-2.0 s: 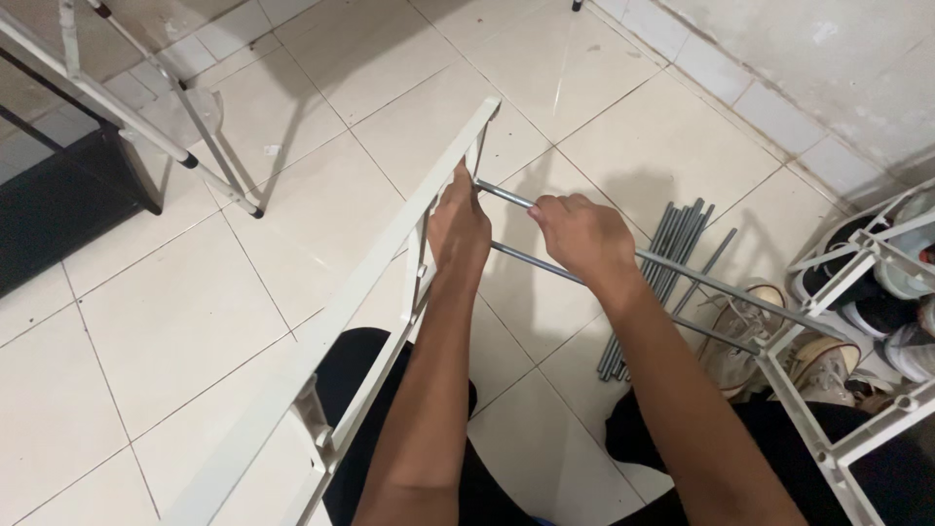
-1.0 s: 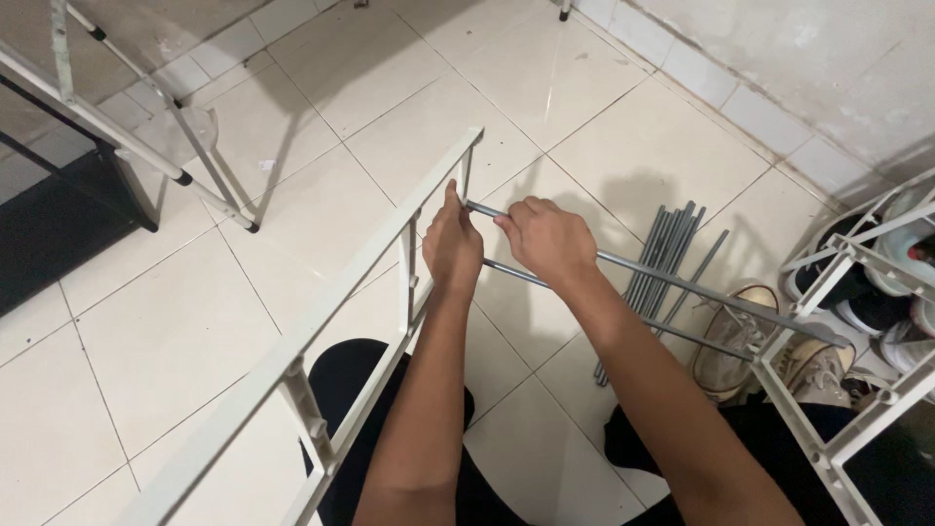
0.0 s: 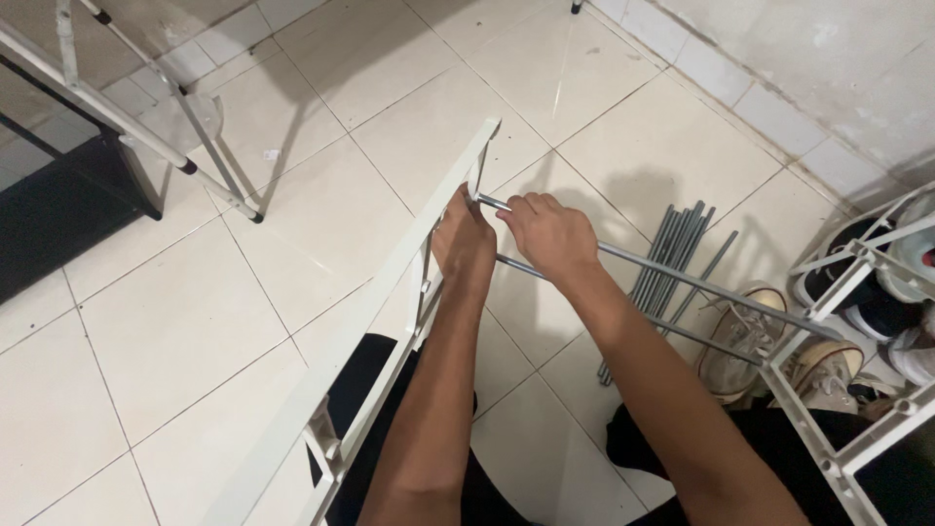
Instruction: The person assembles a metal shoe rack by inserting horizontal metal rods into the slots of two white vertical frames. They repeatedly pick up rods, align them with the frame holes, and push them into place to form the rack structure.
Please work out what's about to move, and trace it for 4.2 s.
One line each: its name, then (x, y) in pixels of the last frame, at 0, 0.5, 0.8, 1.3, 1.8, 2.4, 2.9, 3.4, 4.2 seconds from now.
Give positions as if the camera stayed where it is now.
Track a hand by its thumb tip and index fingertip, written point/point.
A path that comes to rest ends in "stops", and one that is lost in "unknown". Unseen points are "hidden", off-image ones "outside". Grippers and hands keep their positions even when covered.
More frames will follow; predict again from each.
grey metal rod: (654, 266) (654, 265) (654, 274) (664, 281) (670, 279) (664, 271) (664, 274) (653, 290) (653, 268)
grey metal rod: (548, 278) (650, 316) (553, 275) (645, 314) (639, 310) (662, 321) (664, 322) (603, 303) (582, 288)
right hand: (497, 211)/(514, 206) (497, 205)/(511, 202) (498, 201)/(504, 210) (502, 207)/(511, 215) (497, 208)/(512, 197) (502, 204)/(521, 205) (506, 202)/(514, 209) (518, 215)/(518, 230) (522, 227)/(541, 214)

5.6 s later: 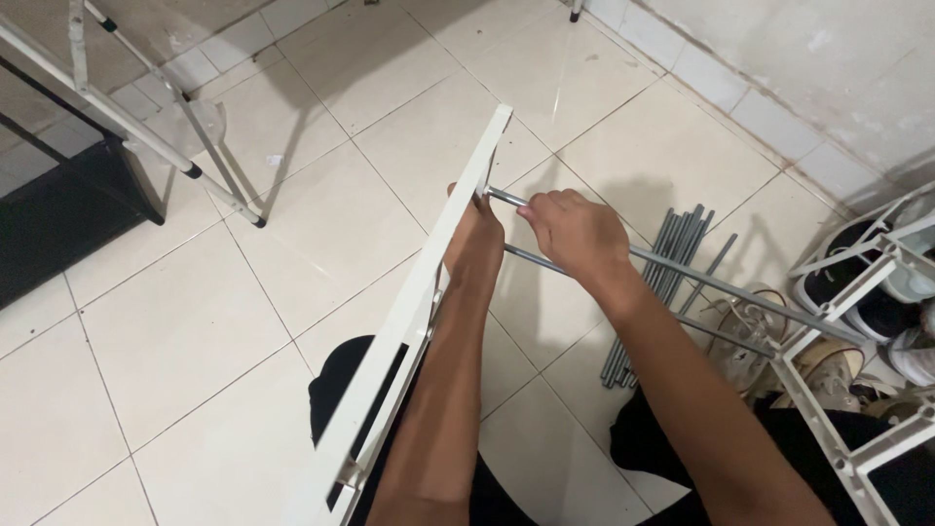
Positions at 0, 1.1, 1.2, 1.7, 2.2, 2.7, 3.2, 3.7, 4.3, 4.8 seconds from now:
white plastic side frame: (397, 324) (376, 294) (364, 281) (366, 266) (347, 257) (352, 292) (343, 295) (372, 261) (350, 271) (346, 273)
white plastic side frame: (859, 402) (869, 394) (884, 364) outside outside outside outside outside outside outside
grey metal rod: (672, 264) (656, 246) (656, 239) (623, 230) (636, 222) (610, 254) (629, 252) (627, 265) (614, 262) (600, 266)
grey metal rod: (562, 270) (615, 286) (612, 281) (607, 269) (627, 271) (627, 305) (609, 298) (619, 312) (607, 306) (598, 310)
left hand: (485, 196)/(473, 196) (470, 191)/(459, 173) (463, 190)/(454, 176) (457, 198)/(445, 185) (457, 209)/(443, 201) (482, 253)/(420, 220) (801, 278)/(834, 244) (812, 279)/(764, 274) (799, 272)/(760, 274) (761, 278)/(729, 270)
right hand: (518, 207)/(534, 207) (626, 222)/(642, 208) (707, 213)/(719, 212) (836, 289)/(832, 279) (871, 252)/(845, 235) (845, 272)/(810, 267) (852, 271)/(816, 266) (838, 259)/(808, 262) (849, 257)/(817, 260) (808, 253)/(797, 261)

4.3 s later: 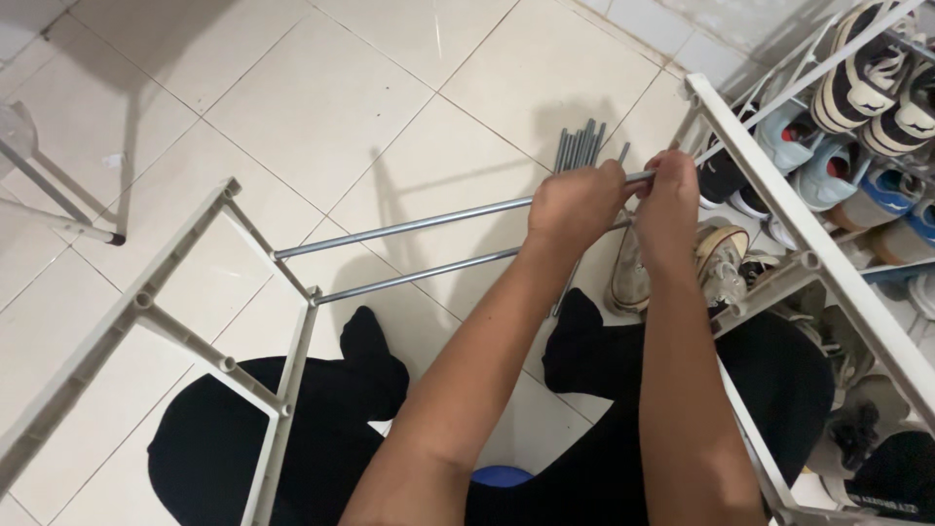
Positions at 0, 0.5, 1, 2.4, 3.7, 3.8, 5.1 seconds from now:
white plastic side frame: (150, 310) (132, 321) (109, 348) (97, 295) (43, 285) (45, 276) (185, 274)
white plastic side frame: (796, 275) (778, 270) (752, 282) (664, 174) (616, 162) (615, 156) (524, 108)
grey metal rod: (465, 215) (450, 223) (449, 227) (435, 235) (427, 226) (429, 225) (392, 221)
grey metal rod: (470, 262) (459, 270) (456, 275) (460, 296) (445, 287) (446, 287) (410, 264)
left hand: (632, 184)/(602, 193) (593, 201)/(566, 199) (293, 253)/(232, 283) (303, 245)/(277, 266) (344, 243)/(259, 264) (344, 242)/(258, 264) (335, 248)/(281, 268)
right hand: (675, 157)/(651, 165) (637, 162)/(632, 172) (628, 164)/(628, 168) (579, 202)/(608, 211) (513, 206)/(557, 193) (513, 205)/(557, 194) (446, 200)/(473, 183)

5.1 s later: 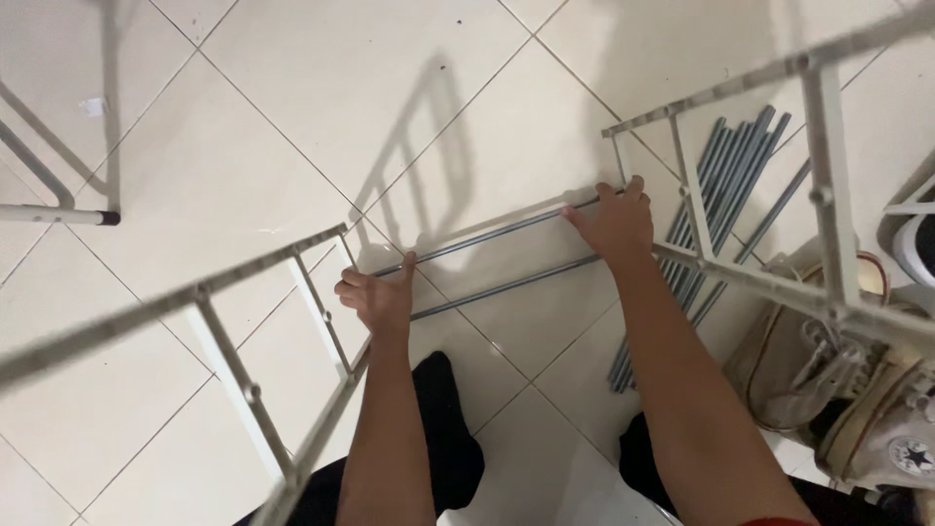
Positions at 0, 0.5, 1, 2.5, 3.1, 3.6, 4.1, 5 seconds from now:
white plastic side frame: (234, 365) (218, 309) (205, 277) (205, 277) (205, 277) (205, 277) (179, 279) (164, 334)
white plastic side frame: (825, 197) (819, 123) (911, 142) (911, 142) (911, 142) (911, 142) (775, 147) (764, 286)
grey metal rod: (489, 234) (500, 226) (499, 241) (499, 241) (499, 241) (499, 241) (492, 245) (499, 286)
grey metal rod: hidden hidden (692, 265) (903, 232) (498, 295) (587, 308) (649, 245) (633, 304)
grey metal rod: (504, 285) (514, 281) (508, 287) (508, 287) (508, 287) (508, 287) (515, 289) (521, 331)
left hand: (416, 261)/(351, 276) (431, 258)/(365, 260) (608, 302)/(595, 262) (663, 368)/(662, 295) (427, 308)/(448, 262) (445, 308)/(424, 303) (385, 307)/(360, 275) (400, 339)/(369, 307)
right hand: (564, 213)/(603, 187) (578, 230)/(595, 187) (679, 306)/(695, 302) (685, 337)/(686, 321) (623, 360)/(620, 335) (604, 326)/(620, 307) (597, 222)/(620, 215) (594, 277)/(616, 283)

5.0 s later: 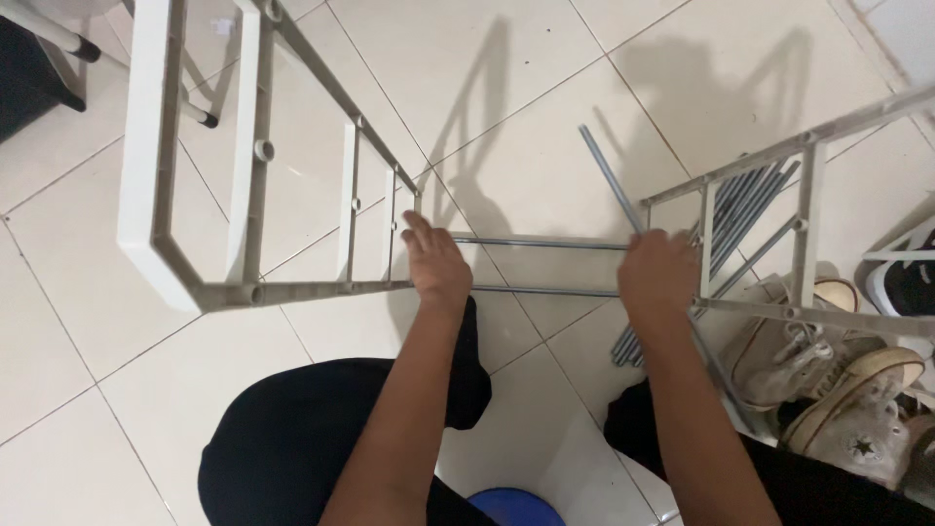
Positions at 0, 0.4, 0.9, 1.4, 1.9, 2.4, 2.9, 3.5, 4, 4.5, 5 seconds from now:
white plastic side frame: (278, 175) (230, 217) (289, 267) (267, 297) (248, 416) (174, 447) (205, 450) (219, 477) (233, 453) (245, 453) (235, 462)
white plastic side frame: (804, 226) (805, 254) (827, 271) (849, 330) outside outside outside outside outside outside outside
grey metal rod: (541, 243) (513, 254) (517, 261) (556, 238) (636, 272) (771, 357) (779, 356) (775, 357) (686, 318) (642, 304) (725, 337)
grey metal rod: (665, 270) (603, 265) (607, 275) (666, 272) (686, 238) (788, 333) (834, 359) (844, 360) (813, 328) (764, 306) (772, 298)
grey metal rod: (548, 291) (531, 304) (523, 313) (554, 295) (609, 328) (669, 380) (673, 377) (668, 378) (660, 375) (642, 374) (639, 372)
left hand: (448, 261)/(428, 226) (438, 248)/(406, 219) (420, 225)/(387, 218) (418, 162)/(416, 177) (458, 167)/(469, 183) (480, 191)/(486, 206) (488, 195)/(489, 190) (483, 198)/(486, 180) (481, 196)/(482, 188) (483, 196)/(485, 180) (480, 193)/(483, 177)
right hand: (636, 239)/(652, 252) (572, 266)/(583, 255) (580, 262)/(591, 265) (628, 254)/(650, 253) (642, 168)/(658, 119) (612, 240)/(610, 210) (619, 258)/(633, 257) (584, 251)/(622, 250) (571, 220)/(588, 248) (565, 219)/(591, 234) (548, 207)/(572, 214)

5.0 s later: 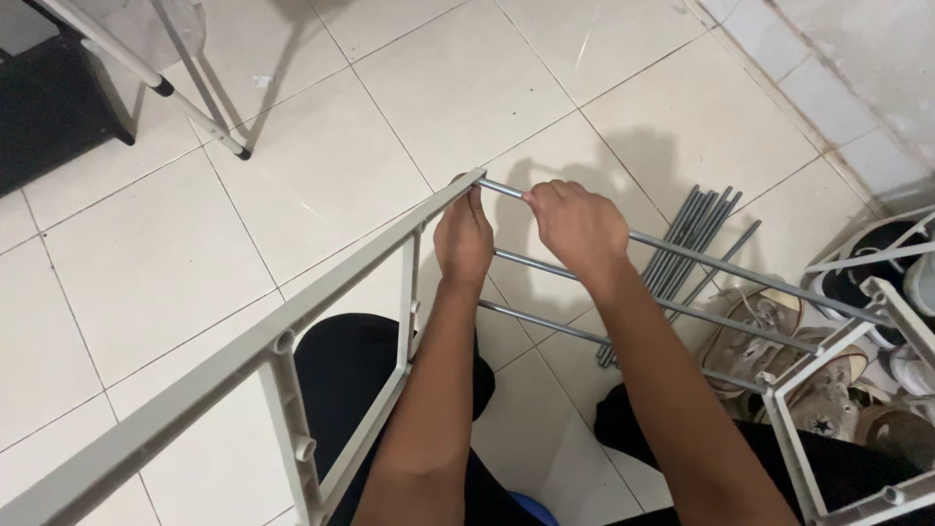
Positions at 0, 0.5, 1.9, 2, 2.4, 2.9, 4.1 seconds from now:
white plastic side frame: (292, 365) (297, 373) (294, 370) (284, 369) (296, 370) (315, 369) (296, 370)
white plastic side frame: (862, 402) (856, 402) (852, 404) (852, 406) (853, 402) (854, 404) (841, 406)
grey metal rod: (660, 302) (663, 302) (661, 308) (594, 285) (662, 308) (677, 316) (659, 313)
right hand: (523, 193)/(541, 201) (512, 198)/(533, 198) (503, 192)/(507, 199) (501, 187)/(500, 200) (499, 204)/(518, 205) (502, 194)/(521, 199) (498, 193)/(512, 187)

